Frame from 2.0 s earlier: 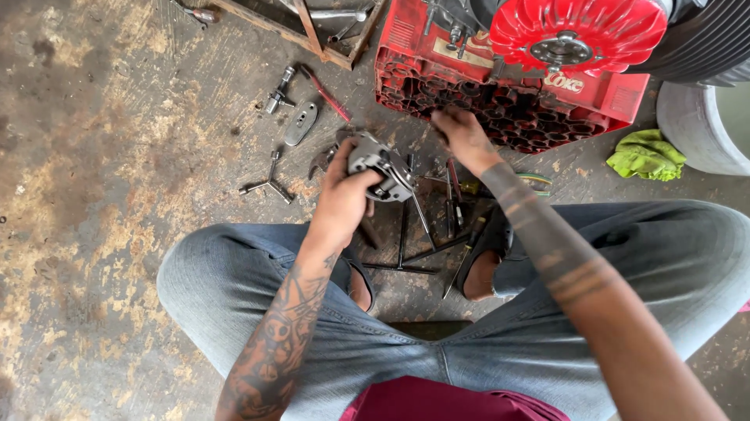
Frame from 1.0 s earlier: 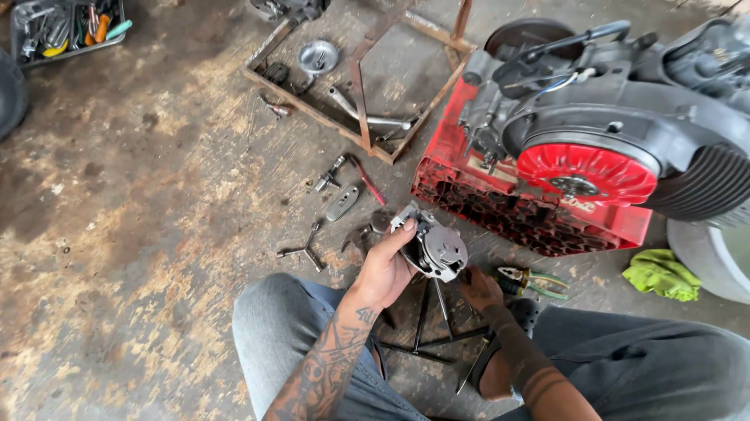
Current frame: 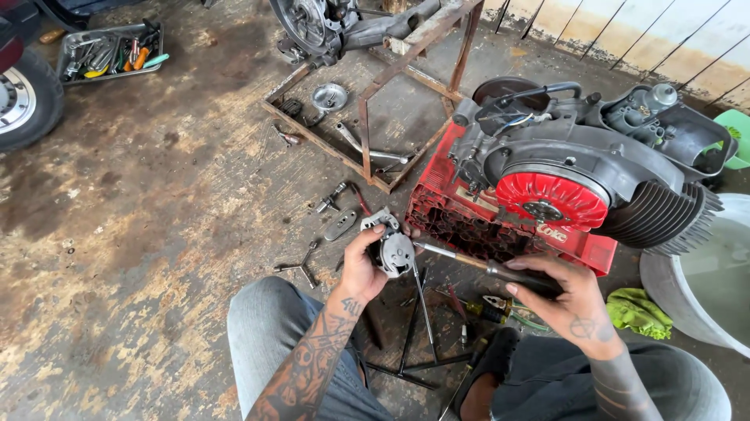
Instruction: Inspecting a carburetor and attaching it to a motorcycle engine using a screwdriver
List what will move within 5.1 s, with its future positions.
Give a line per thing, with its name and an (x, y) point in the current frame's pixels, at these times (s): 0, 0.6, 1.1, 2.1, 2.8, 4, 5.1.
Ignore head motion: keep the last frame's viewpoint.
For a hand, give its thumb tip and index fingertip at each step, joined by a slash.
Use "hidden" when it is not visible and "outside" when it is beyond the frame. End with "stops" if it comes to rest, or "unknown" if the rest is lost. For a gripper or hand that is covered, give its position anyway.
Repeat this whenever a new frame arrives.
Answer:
silver metal carburetor-like housing: (390, 246) (402, 255) (404, 258) (396, 253) (391, 248) (396, 250) (398, 252)
long dark-handled screwdriver: (486, 267) (513, 272) (511, 272) (497, 278) (494, 273) (504, 253) (506, 254)
left hand: (380, 228)/(399, 219) (404, 248)/(409, 223) (410, 251)/(417, 227) (412, 262)/(410, 230) (406, 259)/(403, 227) stops
right hand: (514, 290)/(515, 266) (537, 301)/(538, 277) (536, 303)/(536, 281) (526, 305)/(523, 286) (533, 280)/(515, 281) (570, 267)/(562, 249) (566, 261)/(560, 236)

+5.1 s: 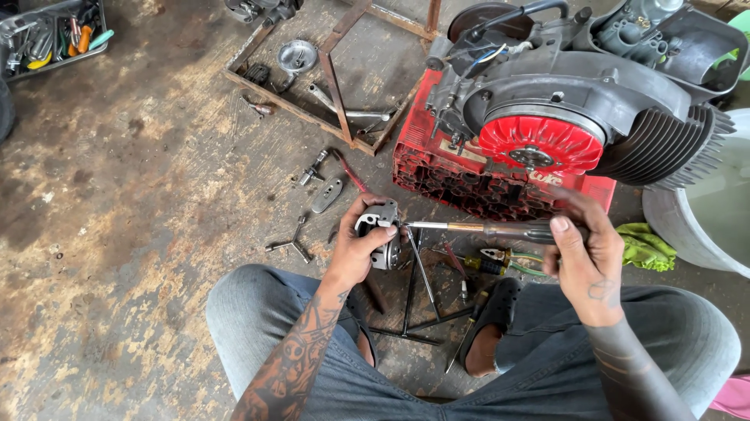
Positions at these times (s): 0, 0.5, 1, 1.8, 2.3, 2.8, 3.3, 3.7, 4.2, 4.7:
right hand: (558, 222)/(550, 196) (549, 224)/(523, 212) (542, 236)/(524, 214) (550, 235)/(544, 188) (546, 231)/(536, 199) (547, 234)/(524, 210) (545, 233)/(533, 213) (542, 231)/(533, 212) (554, 223)/(542, 231) (542, 242)/(532, 220)

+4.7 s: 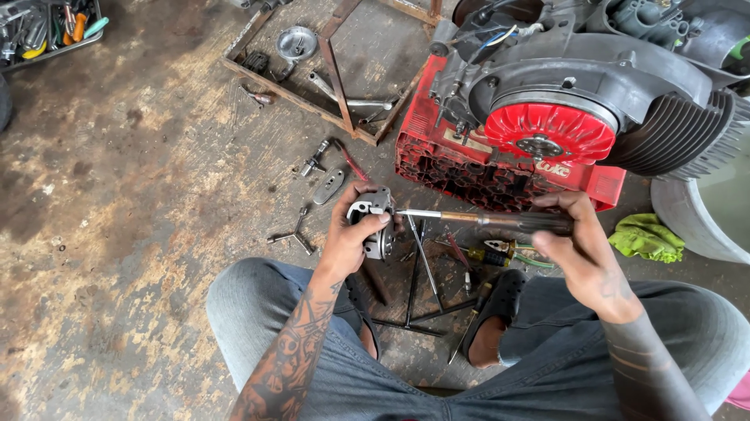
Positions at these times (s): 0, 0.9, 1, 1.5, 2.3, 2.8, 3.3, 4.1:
right hand: (546, 233)/(536, 210) (550, 219)/(529, 203) (549, 228)/(533, 198) (557, 215)/(532, 199) (552, 225)/(539, 195) (553, 211)/(539, 209) (550, 228)/(529, 208) (538, 226)/(532, 202)

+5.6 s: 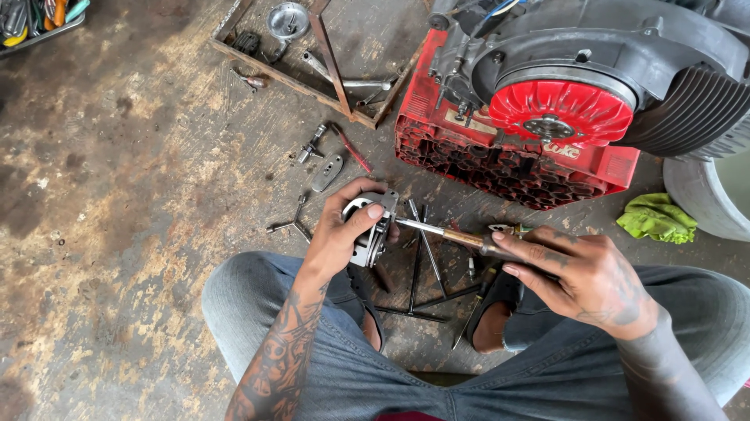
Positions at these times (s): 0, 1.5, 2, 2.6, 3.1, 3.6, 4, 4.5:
silver metal carburetor-like housing: (370, 227) (409, 233) (319, 200) (309, 198) (305, 188) (327, 194) (372, 214) (412, 249)
long dark-handled screwdriver: (480, 243) (461, 206) (487, 272) (468, 272) (459, 273) (449, 273) (440, 274) (440, 274)
small black coil spring: hidden hidden hidden hidden hidden hidden (444, 193) (456, 235)
left hand: (383, 210)/(387, 192) (378, 187)/(409, 199) (269, 170)/(313, 170) (269, 177)/(300, 162) (273, 163)/(301, 161) (303, 168)/(320, 171) (357, 178)/(372, 182) (399, 215)/(421, 200)
right hand: (514, 269)/(496, 238) (441, 241)/(454, 249) (507, 264)/(513, 272) (471, 287)/(479, 267) (408, 246)/(398, 234) (392, 233)/(387, 227) (433, 197)/(428, 181) (466, 239)/(471, 220)

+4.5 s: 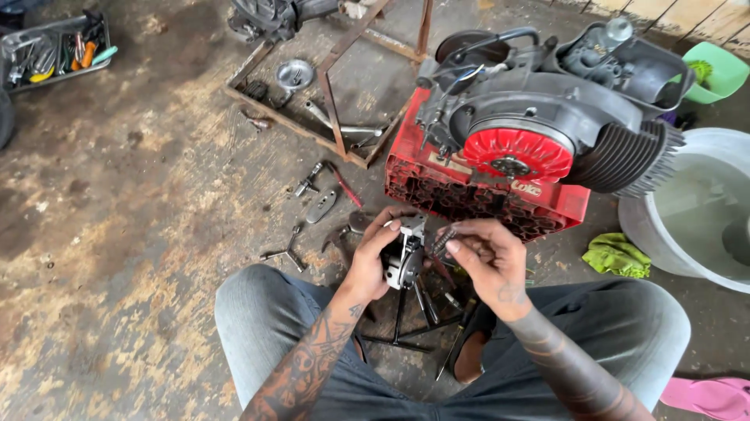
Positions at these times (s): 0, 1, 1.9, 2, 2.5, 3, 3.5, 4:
silver metal carburetor-like housing: (404, 251) (432, 280) (435, 295) (436, 295) (442, 296) (442, 298) (440, 298) (433, 294)
small black coil spring: (443, 240) (449, 255) (448, 263) (451, 263) (459, 271) (458, 274) (456, 277) (442, 265)
left hand: (395, 220)/(413, 211) (432, 268)/(440, 238) (438, 274)/(439, 252) (439, 272)/(441, 251) (446, 276)/(447, 254) (447, 279)/(442, 261) (446, 279)/(440, 264) (432, 271)/(431, 260)
right hand: (451, 243)/(455, 227) (459, 255)/(462, 243) (454, 270)/(457, 260) (456, 269)/(460, 261) (465, 269)/(472, 264) (464, 268)/(473, 266) (461, 271)/(470, 271) (446, 268)/(453, 267)

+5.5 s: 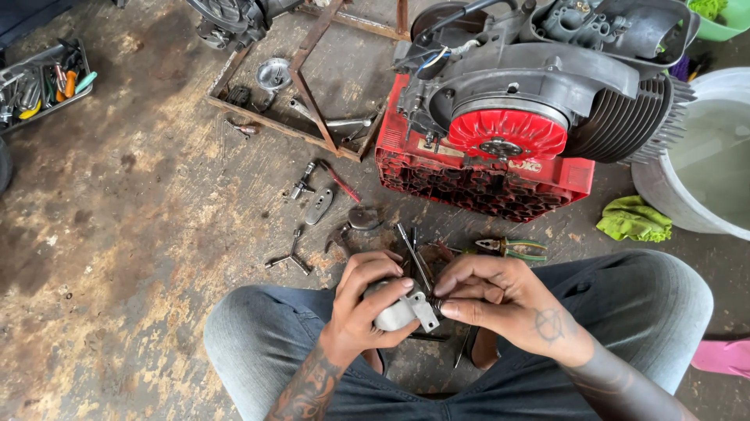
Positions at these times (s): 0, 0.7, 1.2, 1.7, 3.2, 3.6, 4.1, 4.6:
silver metal carburetor-like housing: (401, 308) (406, 309) (404, 313) (407, 284) (413, 305) (415, 307) (415, 306) (410, 302)
small black coil spring: (436, 303) hidden hidden hidden (436, 282) (434, 286) (428, 285) (422, 284)
left hand: (420, 308)/(410, 281) (421, 312)/(414, 282) (422, 321)/(414, 287) (423, 292)/(418, 266) (415, 285)/(424, 268) (415, 283)/(427, 270) (414, 280)/(425, 268) (410, 278)/(417, 267)
right hand: (449, 313)/(443, 297) (438, 310)/(444, 311) (434, 312)/(441, 314) (432, 276)/(437, 281) (441, 286)/(448, 266) (441, 278)/(439, 269) (437, 277)/(433, 270) (437, 277)/(428, 270)

